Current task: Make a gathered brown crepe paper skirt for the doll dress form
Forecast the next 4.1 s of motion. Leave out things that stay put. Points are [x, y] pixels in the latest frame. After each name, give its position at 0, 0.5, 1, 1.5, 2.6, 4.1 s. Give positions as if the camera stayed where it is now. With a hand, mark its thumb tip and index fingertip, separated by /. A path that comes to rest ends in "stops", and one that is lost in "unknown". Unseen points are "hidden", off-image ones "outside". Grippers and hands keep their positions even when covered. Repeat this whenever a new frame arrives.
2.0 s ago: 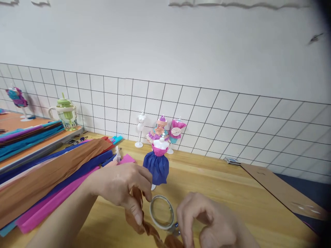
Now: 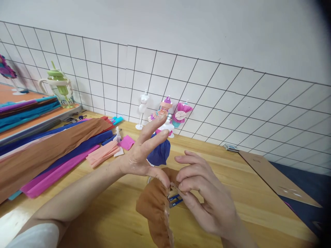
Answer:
gathered brown crepe paper skirt: [154, 203] [167, 188] [180, 182] [203, 176] [174, 185] [157, 194]
left hand: [172, 184]/[169, 132] [154, 136]/[156, 122] [151, 128]/[152, 128] [178, 186]/[178, 171] [163, 162]/[160, 164] [152, 174]/[147, 178]
right hand: [186, 186]/[182, 197] [198, 185]/[196, 194] [209, 170]/[211, 176] [209, 165]/[210, 171] [195, 162]/[194, 161] [172, 177]/[177, 178]

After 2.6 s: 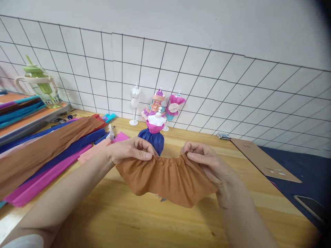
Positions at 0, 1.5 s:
gathered brown crepe paper skirt: [167, 179] [152, 189]
left hand: [154, 158]/[152, 160] [146, 170]/[141, 175]
right hand: [187, 155]/[187, 153] [166, 170]/[172, 171]

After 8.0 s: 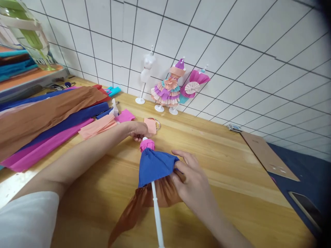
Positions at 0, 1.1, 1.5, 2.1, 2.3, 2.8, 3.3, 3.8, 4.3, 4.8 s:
dress form with pink top and blue skirt: [153, 167] [145, 167] [145, 167] [144, 168] [143, 168] [144, 168] [144, 168] [143, 168] [144, 168] [141, 168]
right hand: [176, 170]/[171, 174] [171, 168]/[164, 166] [169, 169]/[164, 169] [166, 171]/[161, 172] [165, 171]/[161, 171] [165, 170]/[161, 168] [166, 170]/[159, 165] [165, 170]/[160, 166] [166, 171]/[160, 165] [161, 176]/[160, 172]

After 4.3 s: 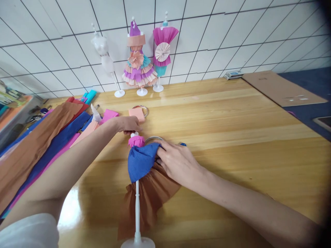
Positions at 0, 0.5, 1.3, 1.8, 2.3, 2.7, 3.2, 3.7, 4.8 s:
gathered brown crepe paper skirt: [147, 192] [146, 194] [145, 199] [147, 198] [147, 198] [148, 200] [145, 204] [138, 193] [138, 193]
dress form with pink top and blue skirt: [140, 162] [139, 163] [141, 164] [143, 163] [142, 160] [142, 159] [142, 159] [133, 163] [126, 157]
left hand: [141, 133]/[135, 134] [141, 133]/[135, 134] [144, 135]/[136, 135] [143, 136]/[136, 135] [146, 136]/[136, 132] [145, 134]/[136, 131] [146, 134]/[137, 131] [140, 128]/[131, 128] [132, 130]/[122, 131]
right hand: [162, 156]/[156, 153] [157, 163]/[155, 160] [158, 183]/[163, 183] [159, 172]/[162, 179] [158, 179]/[157, 176] [164, 177]/[156, 174] [161, 175]/[156, 172] [172, 182]/[164, 174] [164, 149]/[160, 154]

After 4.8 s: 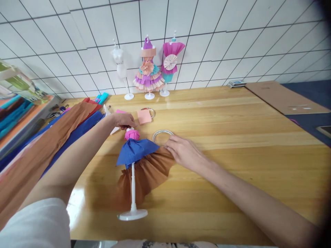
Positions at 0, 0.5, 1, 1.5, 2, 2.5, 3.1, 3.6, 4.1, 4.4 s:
gathered brown crepe paper skirt: [146, 174] [146, 174] [146, 174] [155, 167] [161, 167] [159, 169] [144, 174] [144, 174] [145, 169] [140, 169]
dress form with pink top and blue skirt: [134, 152] [137, 152] [138, 151] [140, 135] [140, 135] [140, 135] [140, 135] [131, 152] [129, 150] [128, 149]
thin white tape roll: [163, 138] [171, 137] [170, 140] [172, 138] [171, 139] [176, 132] [179, 134] stops
left hand: [140, 128]/[131, 129] [142, 129]/[131, 128] [142, 122]/[141, 123] [164, 149]/[159, 149] [163, 149]/[157, 157] [163, 150]/[160, 155] [111, 156]/[113, 160] [109, 179]/[113, 181] [125, 181]/[120, 182] [122, 172]/[118, 176]
right hand: [169, 146]/[166, 151] [176, 146]/[172, 149] [176, 145]/[173, 150] [179, 141]/[175, 147] [180, 142]/[176, 149] [191, 136]/[180, 137] [155, 208]/[142, 200] [136, 201]/[125, 195] [134, 197]/[125, 193] [133, 199]/[124, 193]

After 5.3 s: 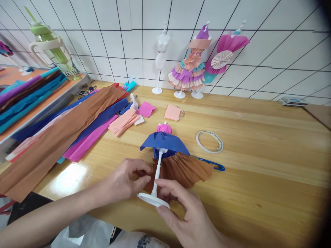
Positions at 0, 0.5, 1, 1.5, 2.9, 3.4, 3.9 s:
gathered brown crepe paper skirt: [177, 171] [177, 169] [177, 172] [176, 164] [189, 145] [186, 145] [187, 140]
dress form with pink top and blue skirt: [163, 145] [161, 148] [153, 158] [150, 150] [169, 129] hidden hidden
left hand: [152, 178]/[152, 179] [146, 177]/[137, 187] [155, 239]/[158, 237] [153, 214]/[159, 220] [182, 172]/[189, 168] unknown
right hand: [163, 207]/[153, 188] [165, 180]/[155, 180] [164, 184]/[155, 188] [153, 199]/[153, 199] [164, 159]/[159, 158] [166, 156]/[165, 161] [171, 149]/[176, 156]

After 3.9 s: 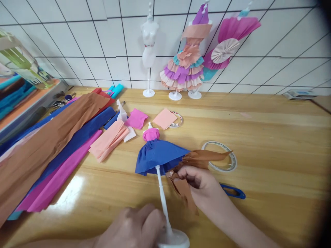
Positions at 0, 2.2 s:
gathered brown crepe paper skirt: [191, 164] [209, 188]
right hand: [172, 181]/[179, 188] [205, 177]/[202, 176]

